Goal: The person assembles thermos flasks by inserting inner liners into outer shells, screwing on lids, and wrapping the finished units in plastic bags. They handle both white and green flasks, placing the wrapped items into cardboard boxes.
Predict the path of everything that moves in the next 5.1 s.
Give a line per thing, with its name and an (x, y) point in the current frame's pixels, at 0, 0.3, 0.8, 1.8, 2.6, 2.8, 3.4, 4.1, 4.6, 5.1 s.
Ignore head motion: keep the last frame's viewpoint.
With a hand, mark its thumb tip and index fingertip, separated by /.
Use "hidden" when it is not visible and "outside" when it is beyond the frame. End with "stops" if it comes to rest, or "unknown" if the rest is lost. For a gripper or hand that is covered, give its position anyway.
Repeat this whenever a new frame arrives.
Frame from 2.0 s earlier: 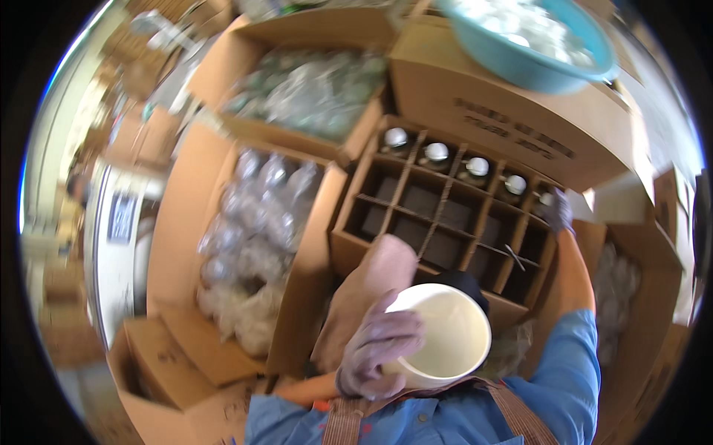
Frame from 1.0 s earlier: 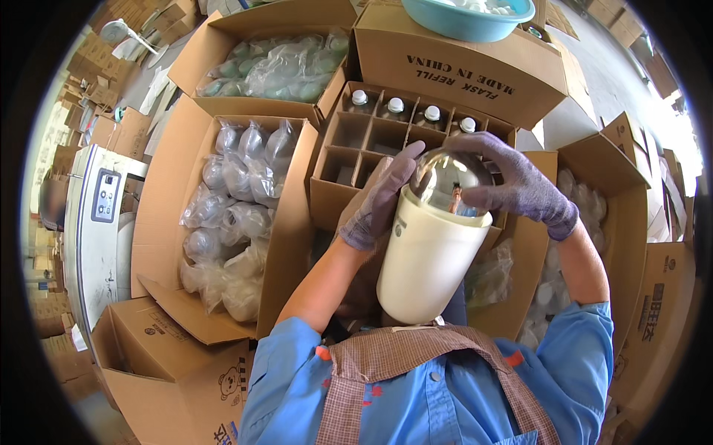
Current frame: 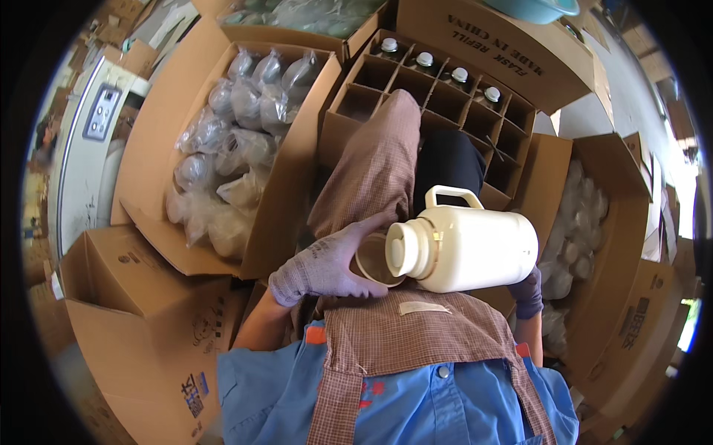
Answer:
white flask shell: (470, 249) (482, 243) (494, 229) (463, 222) (470, 180) (468, 192) (423, 229) (450, 204) (450, 204) (445, 215)
white cup lid: (375, 258) (384, 257) (398, 254) hidden (407, 259) (398, 270) (395, 299) hidden hidden hidden
white screw-on base: hidden hidden hidden hidden hidden (319, 350) (275, 212) (483, 49) (468, 84) (466, 150)
left hand: (393, 290)/(394, 216) (428, 267)/(414, 194) (415, 201)/(415, 178) (389, 257)/(385, 242) (312, 330)/(296, 339) (321, 332)/(320, 338) (264, 234)/(274, 221) (477, 107)/(457, 40) (435, 134)/(443, 68) (443, 182)/(457, 143)
right hand: (500, 270)/(506, 252) (504, 271)/(507, 248) (526, 268)/(528, 245) (499, 239)/(510, 218) (492, 143)/(505, 125) (500, 172)/(502, 147) (412, 190)/(419, 126) (487, 60)/(458, 45) (534, 99)/(506, 92) (500, 196)/(478, 142)

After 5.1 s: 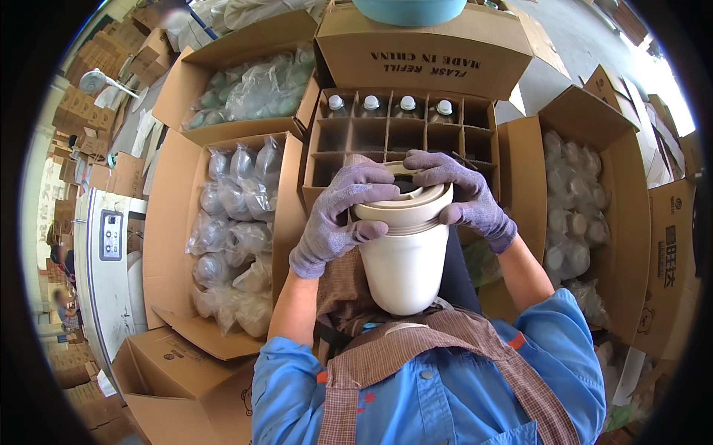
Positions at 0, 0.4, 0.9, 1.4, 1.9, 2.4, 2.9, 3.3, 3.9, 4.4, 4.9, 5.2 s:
white flask shell: (403, 261) (393, 261) (402, 257) (402, 257) (400, 258) (402, 258) (410, 294) (463, 284) (454, 300) (420, 272) (391, 272) (391, 251)
white cup lid: hidden hidden hidden hidden hidden hidden hidden hidden hidden (324, 215) (380, 193) (384, 181)
white screw-on base: (403, 198) (385, 195) (402, 191) (399, 191) (397, 194) (400, 200) (430, 247) (511, 268) (514, 306) hidden hidden hidden
left hand: (389, 236)/(395, 194) (358, 182)/(376, 174) (342, 168)/(368, 152) (339, 174)/(365, 155) (334, 169)/(349, 154) (352, 202)/(354, 157) (392, 210)/(418, 204) (440, 313)/(439, 277) (394, 275)/(399, 269) (410, 249)/(416, 236) (358, 222)/(360, 203) (220, 255)/(213, 257)
right hand: (447, 227)/(418, 182) (395, 284)/(386, 208) (443, 196)/(417, 166) (443, 200)/(420, 161) (451, 224)/(425, 169) (430, 168)/(410, 164) (454, 259)/(430, 247) (510, 259)/(512, 259) (515, 315)/(513, 298) (487, 310)/(483, 302) (418, 163)/(413, 157) (412, 167)/(409, 157)

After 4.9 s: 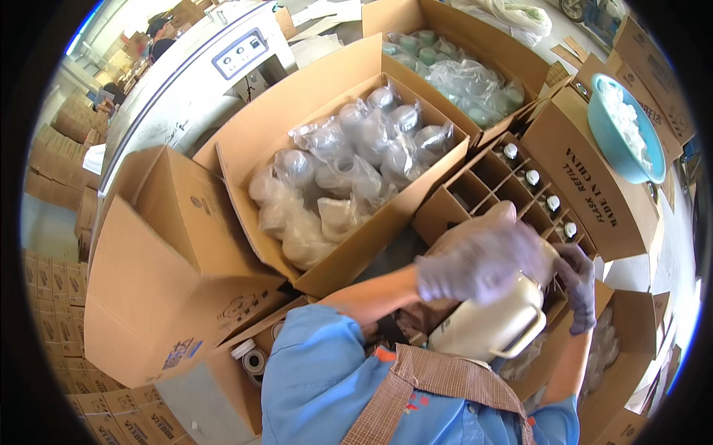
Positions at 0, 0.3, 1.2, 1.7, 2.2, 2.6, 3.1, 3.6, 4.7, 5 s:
white flask shell: (490, 319) (499, 303) (512, 304) (512, 304) (512, 304) (511, 319) (506, 317) (489, 302) (303, 205) (319, 187)
white cup lid: (537, 261) (538, 253) (549, 255) (549, 255) (549, 255) (535, 259) (541, 267) (500, 223) hidden hidden
clear plastic bag: (293, 168) (291, 172) (506, 183) (539, 184) (554, 220) (557, 268) (513, 303) (495, 286) (303, 204) (319, 187)
left hand: (508, 267)/(530, 259) (308, 166)/(300, 162) (482, 125)/(471, 100) (500, 179)/(496, 181) (498, 218)/(497, 204) (450, 279)/(458, 265) (462, 366)/(482, 366) (493, 285)/(503, 280) (344, 211)/(341, 207) (314, 164)/(312, 165)
right hand: (557, 260)/(553, 251) (558, 261)/(558, 252) (499, 152)/(495, 152) (526, 198)/(521, 186) (556, 237)/(545, 230) (523, 315)/(525, 306) (462, 391)/(470, 385) (516, 385)/(515, 379) (523, 289)/(516, 279) (526, 290)/(520, 280)

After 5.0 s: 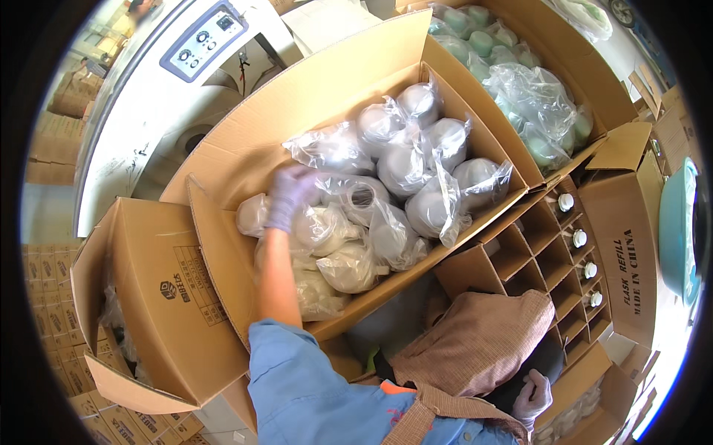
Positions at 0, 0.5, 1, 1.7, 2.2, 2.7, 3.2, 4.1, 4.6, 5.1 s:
crumpled clear plastic bag: (533, 102) (533, 102) (533, 102) (522, 111) (497, 189) hidden hidden hidden hidden hidden
clear plastic bag: hidden hidden hidden (522, 146) (522, 146) (519, 143) (580, 216) hidden hidden hidden
green flask shell: hidden hidden hidden (545, 159) (545, 159) (545, 159) (545, 159) (475, 152) (521, 137) (608, 321)
green cup lid: hidden hidden hidden (543, 153) (543, 153) (543, 153) (543, 153) (472, 146) (516, 125) (535, 364)
left hand: (321, 183)/(319, 180) (272, 190)/(268, 186) (454, 85)/(461, 49) (481, 100)/(480, 92) (489, 237)/(494, 226) (539, 136)/(538, 118) (597, 303)/(602, 301) (489, 129)/(478, 123) (522, 102)/(507, 94) (577, 297)/(583, 279)
right hand: (534, 382)/(533, 373) (529, 383)/(530, 375) (508, 380)/(518, 372) (523, 393)/(529, 390) (547, 380)/(566, 359) (482, 417)/(487, 414) (588, 308)/(614, 289) (473, 409)/(473, 412) (529, 398)/(534, 397) (640, 345)/(656, 307)

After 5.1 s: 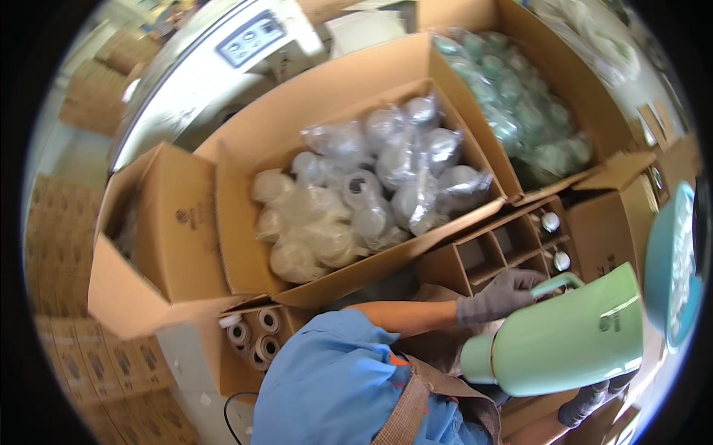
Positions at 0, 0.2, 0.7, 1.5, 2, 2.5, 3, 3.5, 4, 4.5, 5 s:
green flask shell: (568, 334) (535, 367) (496, 388) (497, 417) (501, 427) (464, 440) (444, 444) (436, 436) (451, 438) (453, 437) (445, 430)
silver glass liner: (571, 322) (571, 322) (571, 322) (565, 313) (587, 379) (523, 416) hidden hidden hidden hidden hidden
green cup lid: (479, 359) (458, 379) hidden hidden hidden hidden (395, 423) (389, 412) stops
left hand: (535, 301)/(547, 286) (530, 315)/(530, 312) (511, 203)/(497, 190) (494, 399)/(513, 366) (603, 315)/(593, 346) (537, 370)/(546, 358) (385, 436)/(431, 418) (386, 425)/(418, 396) (409, 439)/(452, 406) (428, 421)/(454, 405) (442, 412)/(465, 378)
right hand: (603, 370)/(631, 334) (561, 411)/(587, 381) (510, 415)/(518, 414) (554, 309)/(578, 306) (545, 415)/(565, 405) (517, 423)/(548, 386) outside/(486, 440) outside/(472, 440) outside/(461, 441) outside outside

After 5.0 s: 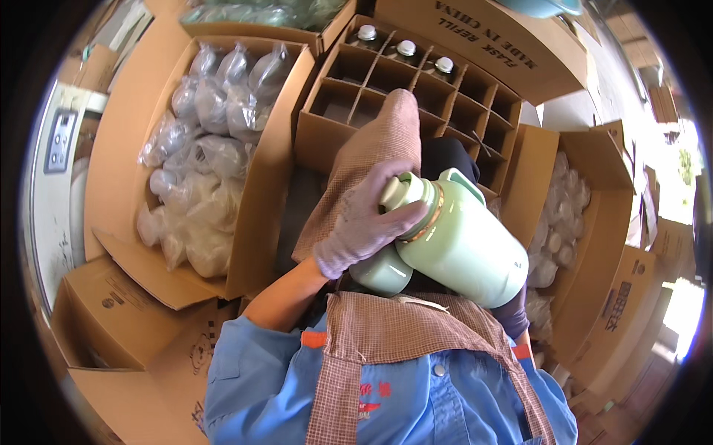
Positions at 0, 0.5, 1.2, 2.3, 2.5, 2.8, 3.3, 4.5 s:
green flask shell: (462, 245) (481, 240) (466, 255) (437, 221) (447, 241) (460, 238) (457, 227) (457, 227)
green cup lid: (381, 271) (378, 274) (413, 285) (396, 274) (413, 298) (430, 303) hidden hidden
green screw-on base: hidden hidden (453, 409) hidden hidden (599, 307) (500, 73) (497, 54)
left hand: (424, 215)/(405, 170) (374, 301)/(378, 236) (289, 113)/(301, 85) (416, 124)/(418, 119) (425, 143)/(442, 150) (446, 148)/(449, 117) (461, 59)/(459, 40) (464, 65)/(447, 28)
right hand: (496, 273)/(506, 252) (517, 288)/(507, 276) (409, 183)/(420, 165) (390, 377)/(399, 384) (431, 397)/(443, 398) (561, 301)/(574, 291) (479, 110)/(517, 51) (494, 100)/(522, 45)

